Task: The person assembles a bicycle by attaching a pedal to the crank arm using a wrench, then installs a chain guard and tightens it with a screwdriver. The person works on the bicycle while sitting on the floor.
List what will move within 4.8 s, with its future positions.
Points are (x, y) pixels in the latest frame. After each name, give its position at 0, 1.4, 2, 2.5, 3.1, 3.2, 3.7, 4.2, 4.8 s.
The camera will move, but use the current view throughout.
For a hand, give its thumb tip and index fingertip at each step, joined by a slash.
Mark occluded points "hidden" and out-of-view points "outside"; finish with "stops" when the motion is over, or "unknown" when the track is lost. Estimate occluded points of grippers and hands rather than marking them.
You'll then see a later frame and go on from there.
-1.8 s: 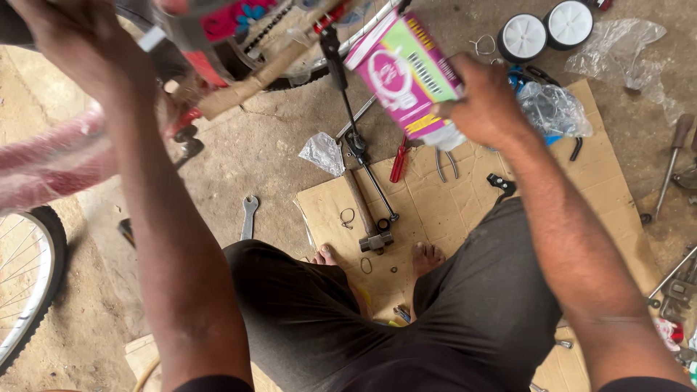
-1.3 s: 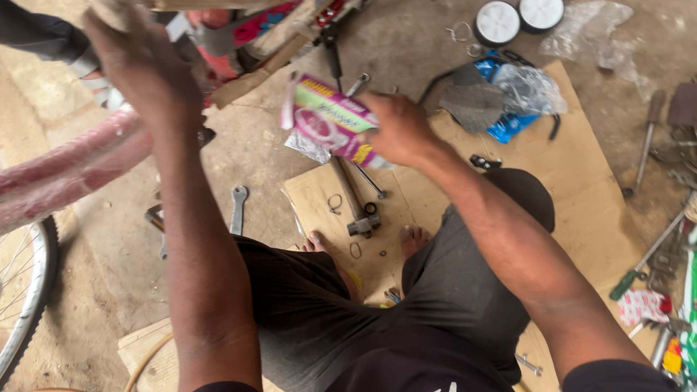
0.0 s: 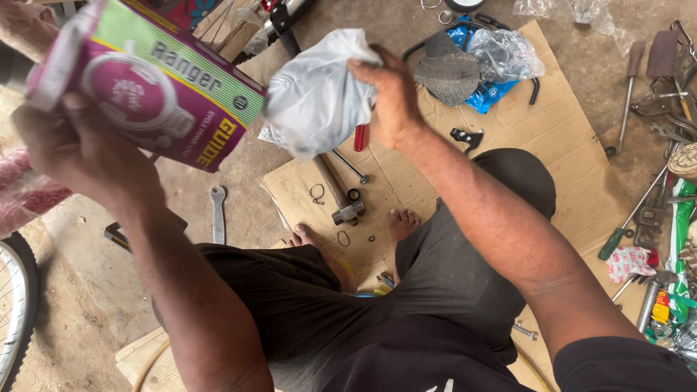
purple and green lock box: (153, 89) (243, 209) stops
white plastic pouch: (321, 93) (318, 129) (320, 115) (208, 134) (293, 176) stops
black ring lock with keys: hidden hidden hidden (330, 169) (357, 155) (351, 132) (259, 98) (269, 105) (266, 133)
left hand: (81, 106)/(90, 105) (259, 97)/(243, 91) (293, 115)/(295, 127) (168, 153)/(166, 160) (271, 146)/(249, 137) (281, 142)/(260, 144) (224, 126)/(250, 106) (198, 128)/(252, 111) (178, 113)/(243, 131)
right hand: (357, 69)/(347, 52) (327, 81)/(322, 84) (347, 67)/(318, 83) (323, 137)/(324, 128) (325, 132)/(327, 114) (327, 115)/(327, 94) (290, 164)/(289, 98) (300, 170)/(287, 98) (315, 151)/(288, 126)

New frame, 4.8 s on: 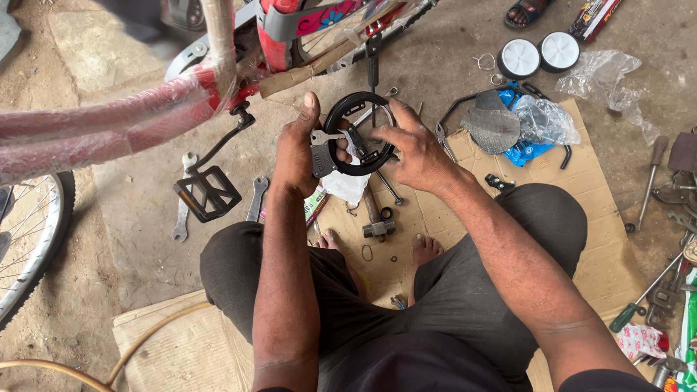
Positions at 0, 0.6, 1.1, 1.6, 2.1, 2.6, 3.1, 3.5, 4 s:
black ring lock with keys: (357, 133) (327, 105) (343, 129) (311, 82) (290, 37) (278, 32) (283, 27) (289, 27) (309, 17)
left hand: (307, 96)/(341, 126) (332, 118)/(348, 118) (403, 180)/(396, 158) (243, 58)/(235, 57) (205, 8)/(220, 20) (225, 9)/(225, 4) outside outside outside
right hand: (386, 160)/(373, 133) (399, 125)/(400, 111) (378, 119)/(376, 120) (341, 91)/(335, 68) (321, 21)/(319, 12) (309, 20)/(314, 7) (311, 7)/outside (329, 6)/(330, 1) (340, 13)/outside

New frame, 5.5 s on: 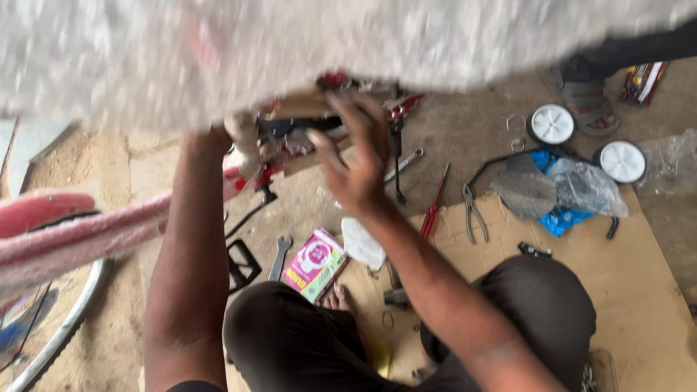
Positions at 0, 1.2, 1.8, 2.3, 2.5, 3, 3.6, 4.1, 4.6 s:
brown cardboard wrapping strip: hidden (349, 139) (353, 128) (352, 253) (351, 291) (385, 293) stops
left hand: (212, 56)/(231, 68) (214, 113)/(242, 124) (202, 119)/(235, 124) (204, 117)/(232, 122) (208, 111)/(232, 114) (361, 155)/(347, 138) (374, 134)/(353, 112) (370, 126)/(362, 113) (391, 135)/(387, 135)
right hand: (314, 133)/(332, 106) (363, 105)/(342, 132) (361, 112)/(359, 135) (371, 260)/(387, 262) (374, 301)/(369, 299) (382, 141)/(368, 103) (380, 137)/(363, 100) (392, 128)/(389, 92) (404, 115)/(401, 98)

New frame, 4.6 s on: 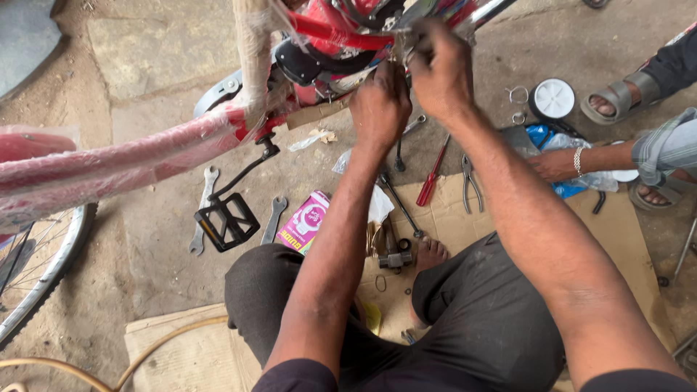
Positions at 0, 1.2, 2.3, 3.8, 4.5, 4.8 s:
left hand: (400, 73)/(395, 73) (384, 86)/(373, 70) (379, 63)/(371, 58) (347, 151)/(331, 129) (359, 154)/(343, 137) (373, 156)/(360, 161)
right hand: (416, 51)/(416, 29) (399, 148)/(401, 144) (383, 156)/(394, 161) (385, 226)/(376, 221) (363, 160)/(362, 156) (366, 155)/(364, 154)

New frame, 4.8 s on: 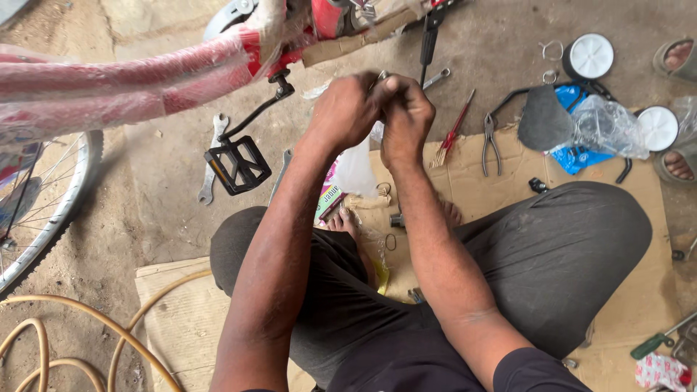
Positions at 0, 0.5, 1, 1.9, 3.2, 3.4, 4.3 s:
small metal clamp strips: (382, 78) (376, 75) (378, 77) (387, 75) (386, 96) (383, 96) hidden
left hand: (393, 80)/(378, 90) (371, 82)/(377, 55) (374, 72)/(364, 81) (384, 75)/(374, 83) (382, 95)/(373, 93) (384, 97)/(368, 98) (390, 114)/(392, 96)
right hand: (385, 83)/(382, 82) (385, 73)/(379, 73) (381, 85)/(373, 83) (393, 89)/(385, 73) (398, 84)/(391, 92) (398, 85)/(393, 95) (398, 87)/(390, 87)

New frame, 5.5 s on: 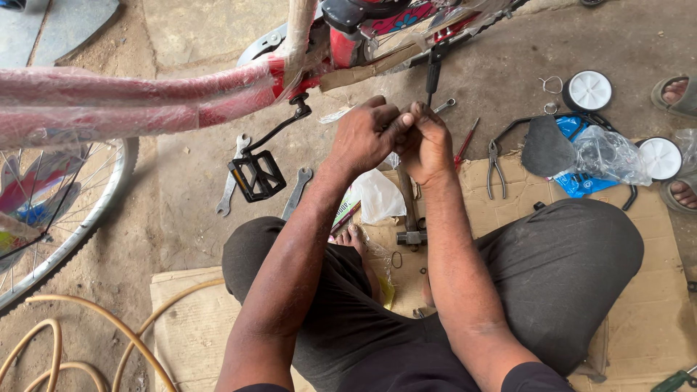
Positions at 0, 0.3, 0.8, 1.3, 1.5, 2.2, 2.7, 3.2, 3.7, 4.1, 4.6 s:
small metal clamp strips: (409, 118) (397, 115) (402, 109) (403, 107) (405, 102) (407, 109) (401, 112) (395, 121) (392, 118) (379, 109) (347, 59)
left hand: (412, 118)/(395, 126) (408, 115)/(387, 118) (406, 109)/(384, 119) (400, 100)/(384, 115) (401, 98)/(382, 115) (405, 110)/(384, 122) (401, 110)/(385, 118) (394, 124)/(382, 117) (381, 114)/(377, 111) (371, 89)/(368, 94) (333, 58)/(339, 89)
right hand: (420, 105)/(414, 117) (418, 104)/(406, 116) (413, 103)/(408, 97) (417, 98)/(406, 104) (417, 102)/(411, 96) (418, 103)/(408, 98) (417, 103)/(405, 105) (405, 109)/(398, 112) (404, 105)/(398, 110) (401, 104)/(395, 102) (357, 140)/(354, 143)

